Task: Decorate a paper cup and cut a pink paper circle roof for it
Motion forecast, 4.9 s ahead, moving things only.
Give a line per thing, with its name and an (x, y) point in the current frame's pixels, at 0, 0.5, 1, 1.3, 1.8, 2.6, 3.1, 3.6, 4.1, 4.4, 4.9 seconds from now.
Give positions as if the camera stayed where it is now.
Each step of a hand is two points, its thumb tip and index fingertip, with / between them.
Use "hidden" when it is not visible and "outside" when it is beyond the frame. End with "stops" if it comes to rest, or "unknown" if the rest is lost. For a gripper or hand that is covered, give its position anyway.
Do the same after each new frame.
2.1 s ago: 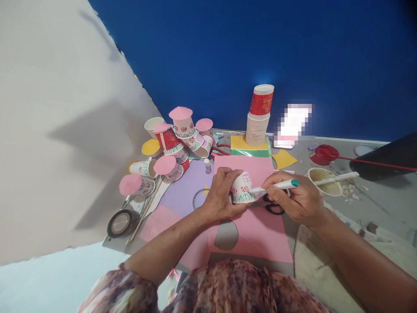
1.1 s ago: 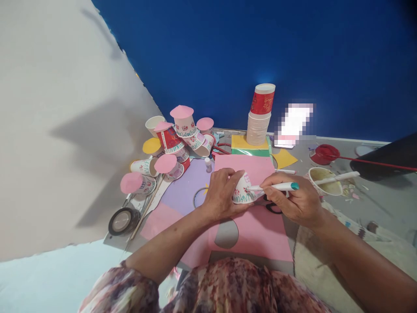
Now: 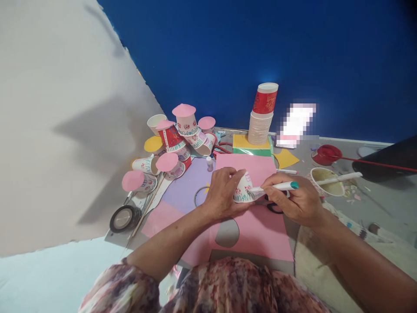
white paper cup with drawings: (244, 188) (245, 186) (247, 188) (253, 181) (244, 178) (245, 182) stops
white marker with teal end: (273, 187) (280, 175) (258, 172) (270, 165) (291, 165) (287, 182) stops
left hand: (252, 203)/(246, 171) (253, 203)/(245, 168) (256, 205)/(247, 170) (253, 205)/(245, 159) (248, 197)/(239, 165) (244, 197)/(243, 168) stops
right hand: (264, 186)/(262, 193) (271, 177)/(265, 175) (254, 204)/(248, 174) (261, 199)/(259, 165) (283, 172)/(278, 162) (277, 182)/(274, 185) (279, 181)/(275, 182) (277, 181)/(274, 183) (280, 180)/(277, 182) (280, 181)/(277, 183) (279, 182)/(276, 186)

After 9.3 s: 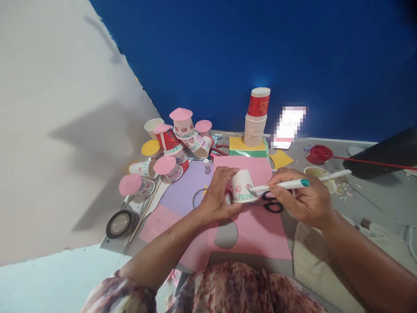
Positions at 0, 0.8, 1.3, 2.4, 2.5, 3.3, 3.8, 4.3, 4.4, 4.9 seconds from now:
white marker with teal end: (279, 186) (285, 183) (273, 190) (274, 188) (273, 188) (268, 189) (267, 190) (266, 193) (267, 193) (273, 189)
left hand: (243, 200)/(241, 172) (244, 199)/(241, 171) (248, 206)/(243, 174) (248, 207)/(244, 174) (248, 207)/(244, 174) (251, 210)/(246, 179) stops
right hand: (270, 186)/(268, 191) (275, 182)/(273, 186) (264, 189)/(262, 193) (264, 188)/(262, 191) (264, 187)/(263, 191) (260, 188)/(259, 192) (258, 189)/(257, 194) (258, 192)/(257, 198) (259, 192)/(258, 198) (264, 186)/(263, 193)

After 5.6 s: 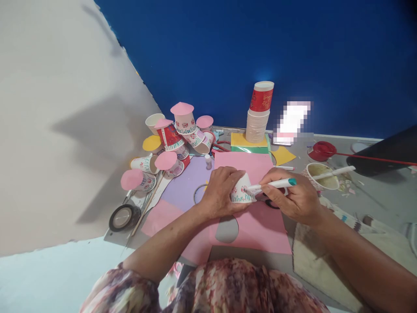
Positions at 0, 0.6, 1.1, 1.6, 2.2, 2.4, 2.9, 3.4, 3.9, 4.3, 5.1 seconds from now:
white paper cup with drawings: (242, 189) (244, 189) (244, 189) (244, 188) (244, 186) (247, 181) (249, 175) (248, 178) stops
white marker with teal end: (271, 185) (274, 182) (275, 182) (276, 181) (258, 171) (264, 165) (268, 160) (298, 169) (297, 179) (292, 178) (285, 180)
left hand: (251, 204)/(246, 174) (252, 205)/(246, 174) (253, 206)/(247, 174) (253, 206)/(247, 174) (255, 215)/(240, 164) (252, 210)/(237, 160) (247, 196)/(237, 164) (246, 198)/(237, 167) (246, 197)/(238, 167) (246, 197)/(239, 167) (243, 199)/(241, 169)
right hand: (261, 184)/(260, 189) (265, 180)/(264, 186) (266, 181)/(265, 186) (268, 179)/(266, 182) (252, 202)/(246, 170) (255, 195)/(253, 165) (260, 191)/(258, 156) (296, 171)/(280, 165) (278, 177)/(279, 181) (276, 176)/(277, 180) (271, 179)/(271, 183)

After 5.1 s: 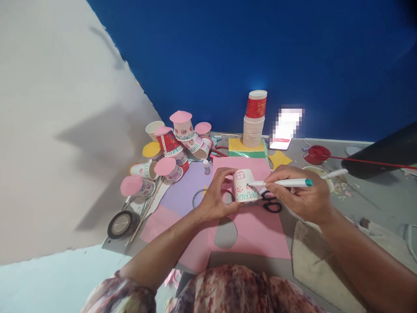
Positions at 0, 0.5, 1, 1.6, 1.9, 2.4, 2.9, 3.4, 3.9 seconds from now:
white marker with teal end: (280, 183) (278, 185) (277, 185) (282, 184) (283, 183) (290, 180) (286, 183) stops

